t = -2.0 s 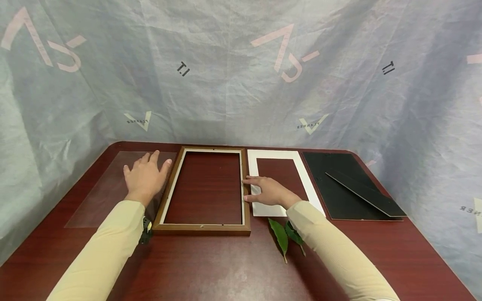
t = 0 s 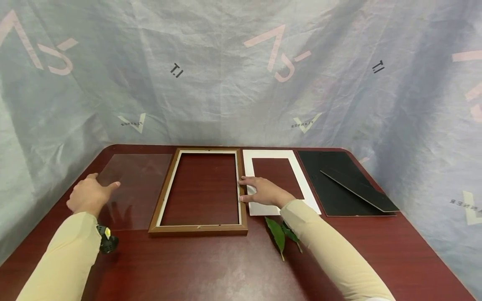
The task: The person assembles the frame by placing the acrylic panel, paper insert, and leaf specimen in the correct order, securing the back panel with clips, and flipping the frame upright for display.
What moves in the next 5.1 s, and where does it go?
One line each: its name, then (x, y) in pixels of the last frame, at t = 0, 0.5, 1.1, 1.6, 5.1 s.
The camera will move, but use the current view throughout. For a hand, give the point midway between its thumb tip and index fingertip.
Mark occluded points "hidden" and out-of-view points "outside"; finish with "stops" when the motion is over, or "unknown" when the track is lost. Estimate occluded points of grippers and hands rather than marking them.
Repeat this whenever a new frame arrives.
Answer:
left hand: (106, 180) (97, 190) (95, 199) (95, 202) unknown

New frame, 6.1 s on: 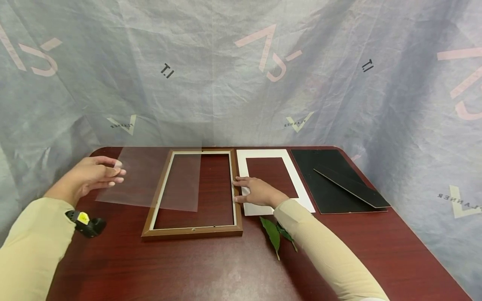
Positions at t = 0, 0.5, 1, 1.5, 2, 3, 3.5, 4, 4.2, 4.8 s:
clear acrylic panel: (157, 176) (176, 177) (189, 180) (194, 182) (197, 183) stops
left hand: (123, 168) (145, 172) (157, 180) (164, 186) (165, 189) (166, 191) (165, 193) (164, 194) (165, 195) (177, 197)

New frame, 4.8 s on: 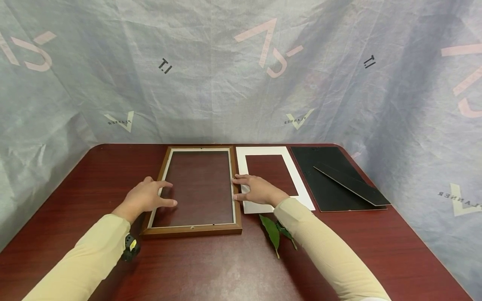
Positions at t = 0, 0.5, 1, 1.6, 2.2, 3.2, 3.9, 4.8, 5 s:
left hand: (176, 196) (180, 201) (172, 193) (160, 194) stops

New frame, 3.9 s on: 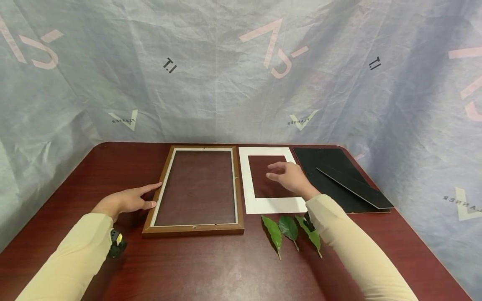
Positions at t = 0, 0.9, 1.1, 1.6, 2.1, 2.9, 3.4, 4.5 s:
right hand: (271, 171) (301, 176) (303, 179) (303, 182) (304, 186) (303, 190) (308, 186) (312, 174)

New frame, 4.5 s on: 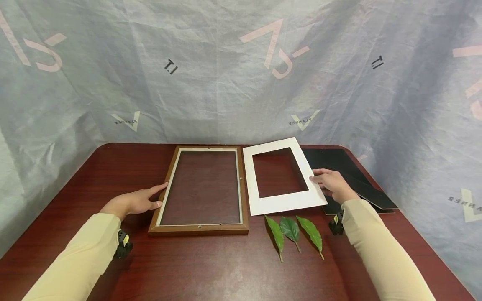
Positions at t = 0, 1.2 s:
white paper mat insert: (278, 172) (268, 161)
right hand: (314, 174) (305, 159)

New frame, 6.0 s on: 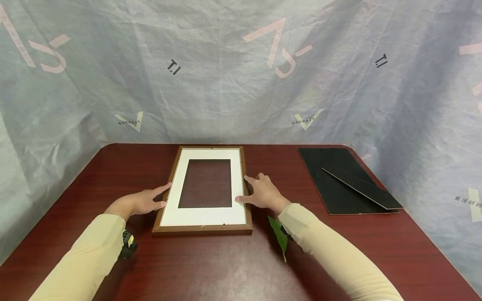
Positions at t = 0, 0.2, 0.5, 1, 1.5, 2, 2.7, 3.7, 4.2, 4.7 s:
clear acrylic panel: (207, 184) (207, 183) (212, 182) (219, 182) stops
white paper mat insert: (207, 183) (207, 184) (212, 183) (219, 182) stops
brown wooden picture frame: (207, 186) (207, 187) (212, 186) (218, 185) stops
left hand: (170, 195) (170, 195) (175, 193) (182, 193) stops
right hand: (243, 187) (244, 187) (249, 187) (255, 187) (256, 186) (257, 185) (257, 187) (260, 181) (270, 180) (278, 187)

